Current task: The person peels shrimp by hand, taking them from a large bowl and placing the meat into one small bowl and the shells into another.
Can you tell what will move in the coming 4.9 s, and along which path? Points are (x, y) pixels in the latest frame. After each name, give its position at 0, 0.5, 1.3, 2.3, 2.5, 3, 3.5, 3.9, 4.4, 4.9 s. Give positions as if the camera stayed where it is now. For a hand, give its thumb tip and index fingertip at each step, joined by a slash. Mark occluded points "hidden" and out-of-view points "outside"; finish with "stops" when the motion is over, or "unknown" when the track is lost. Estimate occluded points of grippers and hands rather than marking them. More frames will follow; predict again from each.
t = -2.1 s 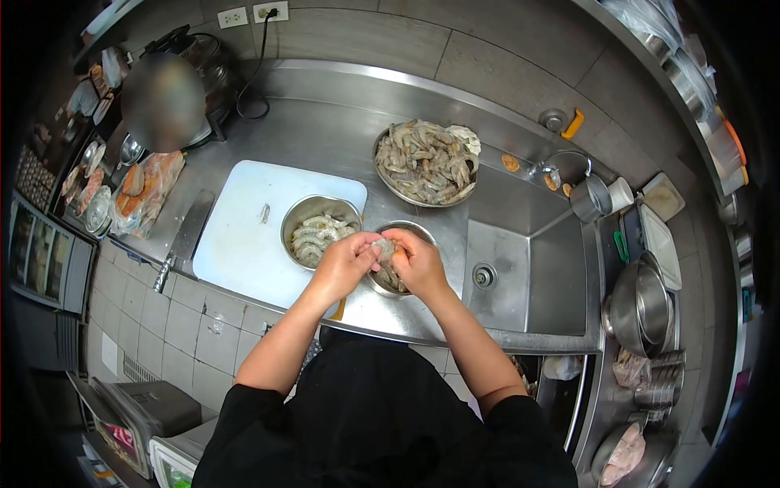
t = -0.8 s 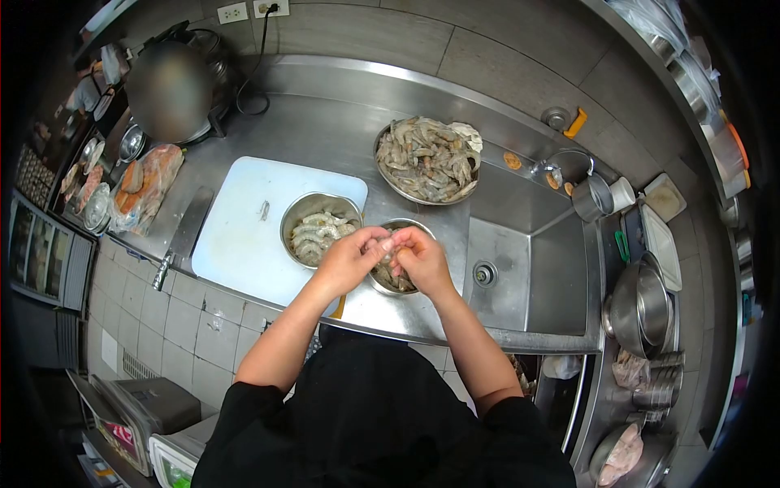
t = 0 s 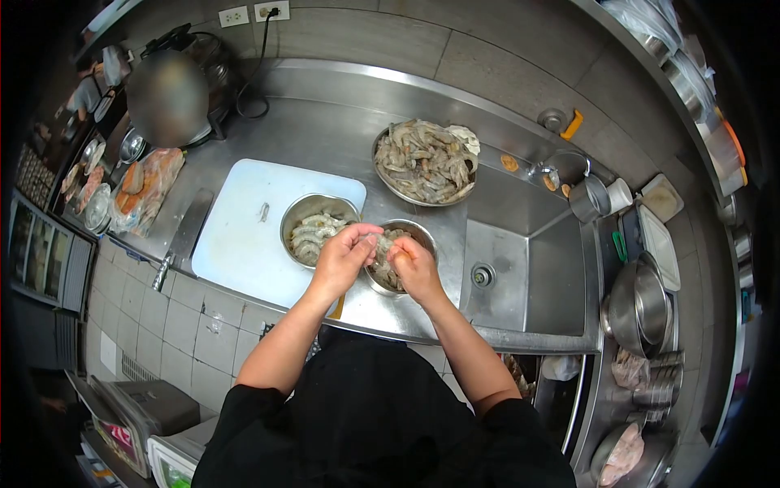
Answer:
raw grey shrimp: (380, 245) (307, 225) hidden hidden hidden hidden hidden hidden hidden hidden
raw grey shrimp: hidden hidden (394, 228) (380, 238) (381, 239) (384, 248) (384, 249) (382, 246) (386, 243) (379, 239)
left hand: (373, 239)/(380, 233) (313, 229)/(316, 217) (391, 233)/(392, 211) (378, 240)/(384, 235) (380, 246)/(379, 237) (372, 241)/(383, 241) (371, 241)/(379, 241) (376, 246)/(380, 246) (384, 245)/(378, 233) (373, 240)/(382, 231)
right hand: (393, 249)/(390, 256) (409, 218)/(407, 213) (400, 222)/(396, 226) (389, 243)/(387, 224) (388, 244)/(386, 227) (394, 249)/(385, 233) (396, 254)/(382, 236) (393, 250)/(381, 236) (399, 246)/(393, 242) (391, 248)/(387, 246)

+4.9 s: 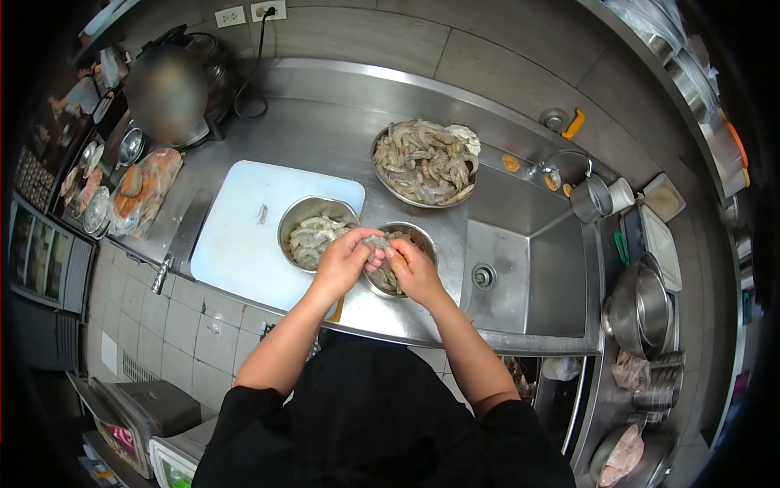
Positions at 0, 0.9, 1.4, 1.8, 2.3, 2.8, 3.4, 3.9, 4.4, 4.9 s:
raw grey shrimp: (378, 243) (373, 244) (383, 251) (383, 248) (383, 250) (385, 258) (386, 255) (378, 245) (324, 230) hidden
left hand: (371, 244)/(381, 235) (371, 245)/(375, 239) (385, 254)/(387, 251) (376, 248)/(383, 243) (379, 251)/(385, 249) (378, 258)/(389, 256) (381, 254)/(388, 252) (373, 247)/(382, 240) (330, 236)/(331, 219) (310, 227)/(314, 217)
right hand: (390, 252)/(386, 249) (385, 250)/(384, 236) (393, 255)/(389, 241) (404, 250)/(400, 241) (394, 252)/(393, 241) (405, 257)/(399, 248) (399, 256)/(394, 245) (409, 262)/(408, 257) (434, 196)/(433, 191) (442, 187)/(448, 187)

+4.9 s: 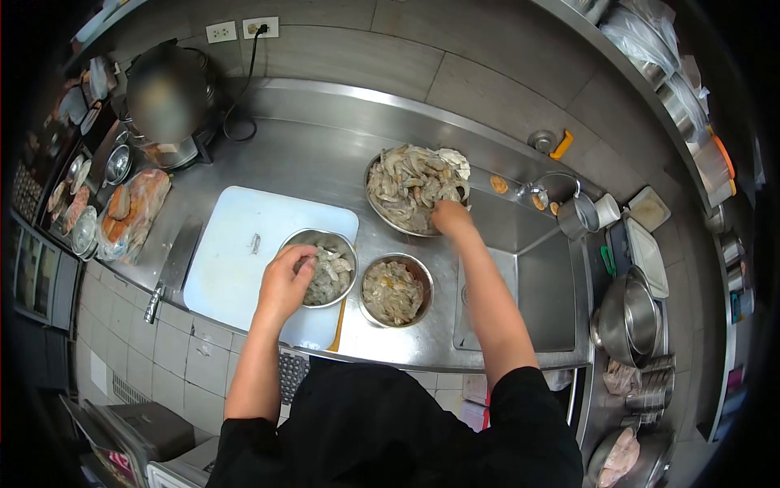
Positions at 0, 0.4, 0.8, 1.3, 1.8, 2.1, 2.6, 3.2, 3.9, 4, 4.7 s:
raw grey shrimp: hidden (410, 251) (395, 270) (382, 279) (383, 285) (380, 286) (386, 291) (385, 297) (374, 280) stops
left hand: (310, 263)/(314, 253) (389, 261)/(389, 258) (394, 275)/(392, 270) (375, 277)/(379, 278) (381, 288)/(382, 286) (379, 289)/(380, 286) (376, 285)/(383, 282) (377, 291)/(379, 291) (366, 284)/(376, 270) (368, 280)/(379, 270) (368, 267)/(378, 275)
right hand: (434, 215)/(440, 214) (427, 257)/(419, 255) (411, 280)/(411, 258) (396, 291)/(392, 278) (390, 288)/(385, 273) (389, 291)/(384, 273) (396, 288)/(383, 271) (391, 291)/(382, 277) (406, 282)/(400, 276) (396, 283)/(391, 278) (390, 286)/(388, 291)

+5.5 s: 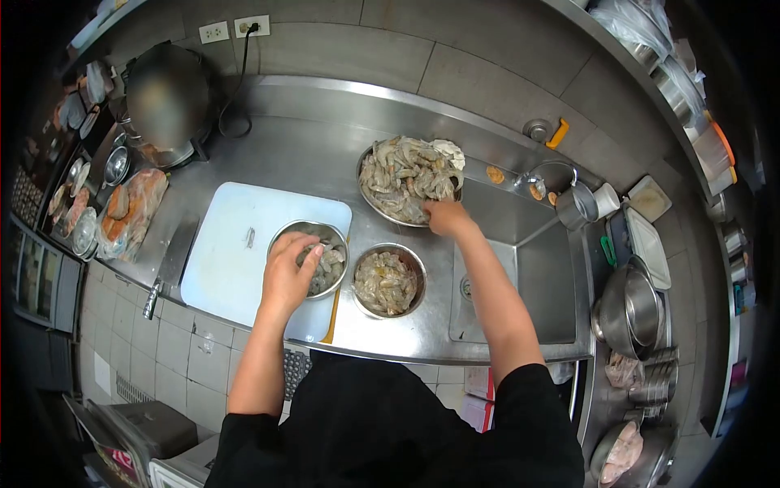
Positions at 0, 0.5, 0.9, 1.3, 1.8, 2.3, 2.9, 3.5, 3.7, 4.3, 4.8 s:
raw grey shrimp: hidden (410, 205) (385, 251) (374, 271) (375, 263) (377, 264) (375, 270) (378, 269) (381, 276) (380, 277) (376, 266)
left hand: (317, 250)/(313, 242) (351, 236)/(347, 221) (387, 257)/(384, 243) (370, 261)/(373, 265) (372, 265)/(376, 260) (374, 267)/(375, 265) (374, 273)/(374, 266) (372, 269)/(372, 264) (371, 269)/(376, 267) (374, 271)/(377, 272) (385, 270)/(383, 257)
right hand: (435, 217)/(425, 209) (419, 212)/(413, 199) (395, 262)/(392, 250) (387, 280)/(387, 279) (379, 269)/(379, 251) (384, 272)/(379, 253) (385, 274)/(377, 257) (387, 274)/(376, 259) (395, 276)/(381, 263) (390, 275)/(382, 261) (392, 265)/(384, 262)

